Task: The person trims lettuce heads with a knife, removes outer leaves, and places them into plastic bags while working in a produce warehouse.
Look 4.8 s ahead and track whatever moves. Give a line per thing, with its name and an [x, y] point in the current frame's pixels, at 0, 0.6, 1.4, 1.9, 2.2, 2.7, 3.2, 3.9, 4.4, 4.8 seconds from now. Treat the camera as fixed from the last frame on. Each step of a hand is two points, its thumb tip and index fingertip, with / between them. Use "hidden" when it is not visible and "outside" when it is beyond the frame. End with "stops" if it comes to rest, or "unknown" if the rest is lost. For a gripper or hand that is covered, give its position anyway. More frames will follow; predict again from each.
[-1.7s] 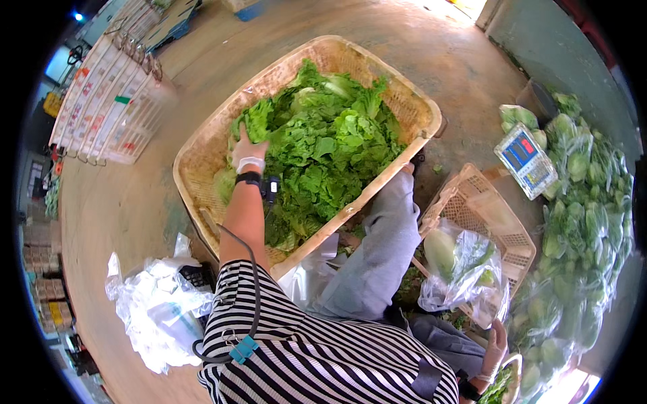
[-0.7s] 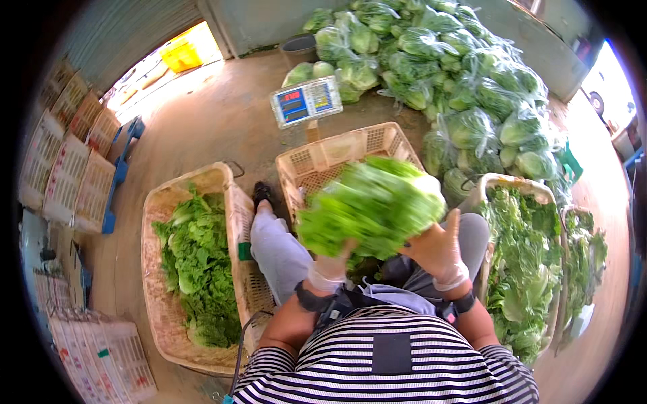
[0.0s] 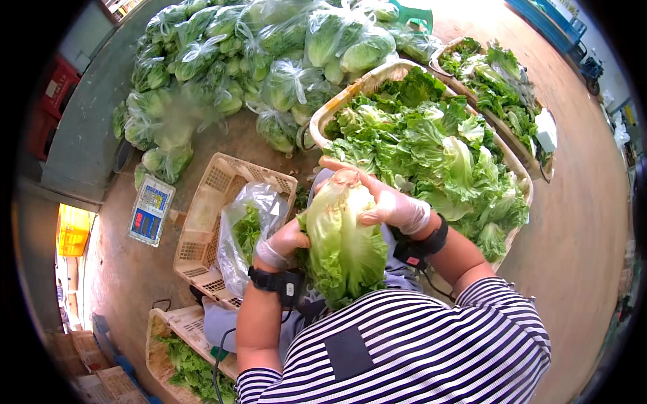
large romaine lettuce head: [344, 240] [317, 247] [355, 217] [396, 211] [407, 215] [411, 220] [390, 228] [396, 222] [432, 210] [426, 212]
knife: hidden hidden [437, 139] [466, 141] [438, 174] [441, 181] [459, 164] [434, 144] [434, 144] hidden
outer lettuce leaf: hidden hidden hidden hidden hidden hidden hidden [353, 207] [404, 136] hidden
left hand: [313, 237]/[334, 206] [273, 239]/[299, 217] [333, 202]/[346, 174] [389, 191]/[394, 174] [404, 193]/[406, 178] [411, 201]/[411, 184] [380, 228]/[385, 183] [361, 170]/[377, 181] [418, 143]/[397, 114] [417, 158]/[414, 156]
right hand: [363, 218]/[328, 163] [419, 163]/[424, 145] [447, 163]/[452, 158] [471, 173]/[474, 161] [447, 193]/[449, 175] [449, 201]/[450, 181] [466, 183]/[462, 172] [408, 196]/[404, 163] [473, 180]/[445, 159] [457, 199]/[436, 141]

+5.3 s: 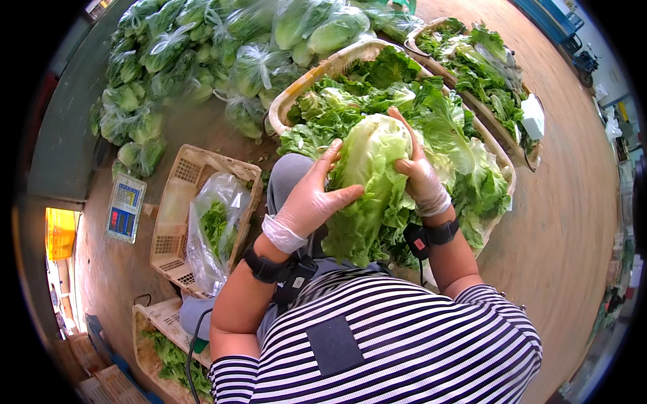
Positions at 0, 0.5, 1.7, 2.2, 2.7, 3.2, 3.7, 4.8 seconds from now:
large romaine lettuce head: [369, 187] [324, 206] [296, 250] [310, 249] [287, 228] [267, 229] [211, 234] [181, 237]
clear plastic bag of lettuce: [216, 227] [216, 227] [216, 227] [216, 227] [216, 227] [216, 227] [208, 232] [202, 238]
outer lettuce leaf: hidden hidden [286, 238] [259, 231] [474, 119] hidden hidden hidden
left hand: [361, 192]/[339, 146] [309, 222]/[318, 192] [267, 243]/[299, 225] [271, 243]/[296, 228] [255, 246]/[280, 229] [226, 277]/[186, 283] [174, 292]/[174, 279] [158, 285]/[158, 269]
right hand: [399, 164]/[392, 112] [342, 153]/[335, 128] [312, 206]/[293, 197] [300, 184]/[297, 178] [410, 151]/[382, 123] [271, 203]/[257, 219] [207, 211]/[209, 222] [201, 181]/[202, 186]

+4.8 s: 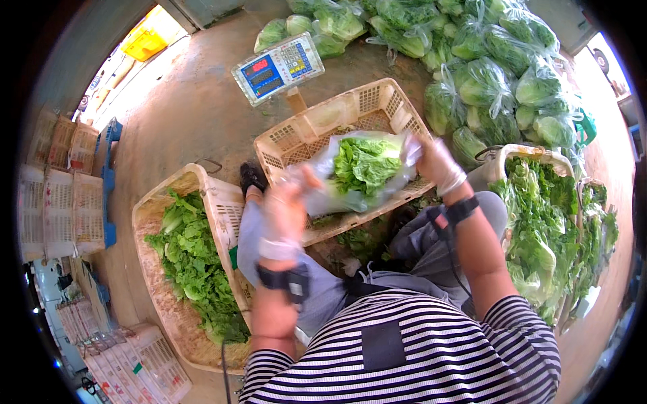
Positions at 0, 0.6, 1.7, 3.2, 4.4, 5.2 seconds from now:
clear plastic bag of lettuce: [354, 174] [356, 174] [354, 170] [356, 172] [521, 57] hidden
left hand: [299, 188]/[307, 168] [246, 192]/[265, 158] [293, 159]/[297, 162] [379, 195]/[373, 191] [288, 160]/[289, 153] [301, 272]/[283, 265]
right hand: [421, 137]/[414, 141] [441, 181]/[449, 176] [400, 152]/[395, 161] [395, 130]/[391, 127] unknown

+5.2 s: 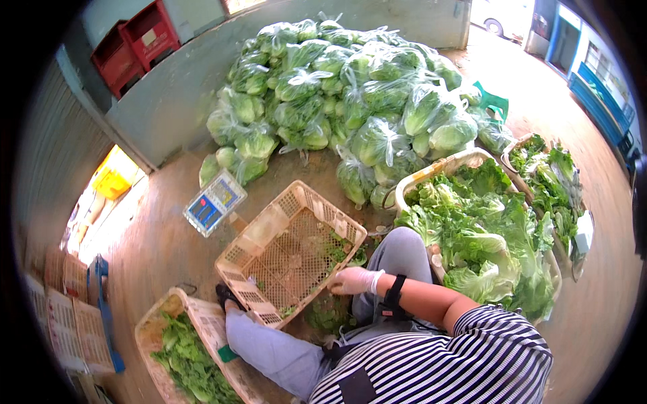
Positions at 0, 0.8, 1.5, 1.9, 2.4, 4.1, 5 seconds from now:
empty clear plastic bag: hidden hidden hidden hidden hidden outside [294, 352]
stack of flat plastic bags: hidden [315, 403] outside outside outside outside outside
left hand: [282, 358]/[265, 356] outside [285, 401]/outside outside outside outside [295, 384]/[287, 379]
right hand: [333, 291]/[330, 287] [344, 286]/[341, 283] [309, 343]/[306, 341] [292, 395]/[296, 389] [279, 389]/[267, 383] [279, 383]/[279, 381] [323, 293]/[310, 300]

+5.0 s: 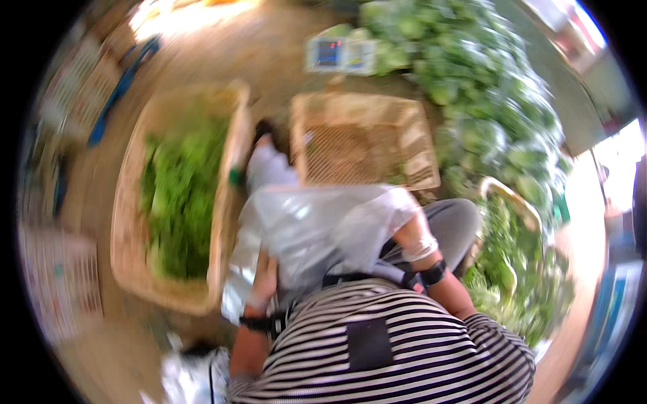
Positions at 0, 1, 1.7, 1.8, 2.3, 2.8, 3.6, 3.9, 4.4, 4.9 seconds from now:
empty clear plastic bag: [323, 224] [356, 184] [327, 191] [334, 181] [424, 192] [406, 182] [402, 173] [432, 171] [376, 179] [389, 162]
left hand: [273, 258]/[266, 247] [313, 177]/[319, 159] [247, 193]/[263, 181] [255, 189]/[270, 176] [288, 175]/[277, 164] [385, 201]/[369, 213] [350, 170]/[345, 185] [370, 209]/[352, 206] [267, 137]/[275, 137] [363, 133]/[361, 134]
right hand: [404, 195]/[389, 191] [420, 182]/[398, 184] [371, 189]/[363, 197] [385, 178]/[374, 185] [461, 182]/[451, 183] [395, 182]/[394, 203] [437, 183]/[436, 184] [474, 176]/[473, 175] [445, 215]/[443, 206] [397, 165]/[398, 136]

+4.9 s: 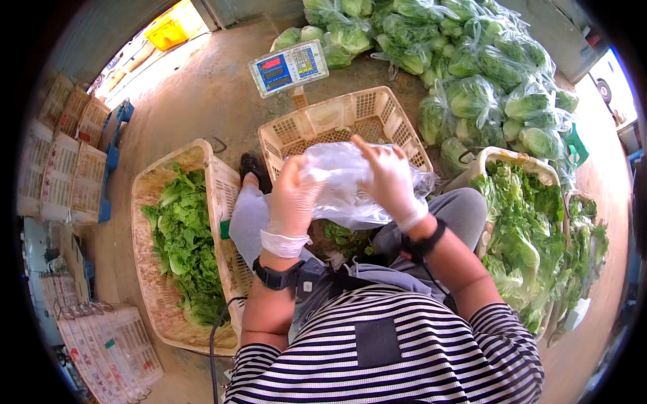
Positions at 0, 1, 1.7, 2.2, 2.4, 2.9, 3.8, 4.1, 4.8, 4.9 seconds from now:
empty clear plastic bag: [349, 184] [349, 150] [332, 164] [348, 164] [337, 169] [348, 160] [328, 162] stops
leafy lettuce head with pale stem: hidden hidden hidden hidden hidden hidden [178, 248] [188, 250] stops
left hand: [308, 166]/[310, 164] [287, 162]/[291, 169] [279, 158]/[299, 158] [299, 162]/[289, 146] [291, 168]/[283, 156] [288, 160]/[289, 157] [167, 262]/[180, 270] [181, 250]/[193, 255] [174, 245]/[185, 254] [185, 246]/[194, 254]
right hand: [369, 174]/[358, 145] [440, 124]/[440, 126] [319, 159]/[316, 158] [363, 179]/[366, 178] [369, 190]/[372, 190] [374, 171]/[380, 167] [364, 201]/[361, 193] [363, 212]/[358, 204] [377, 221]/[373, 212] [379, 223]/[375, 214]

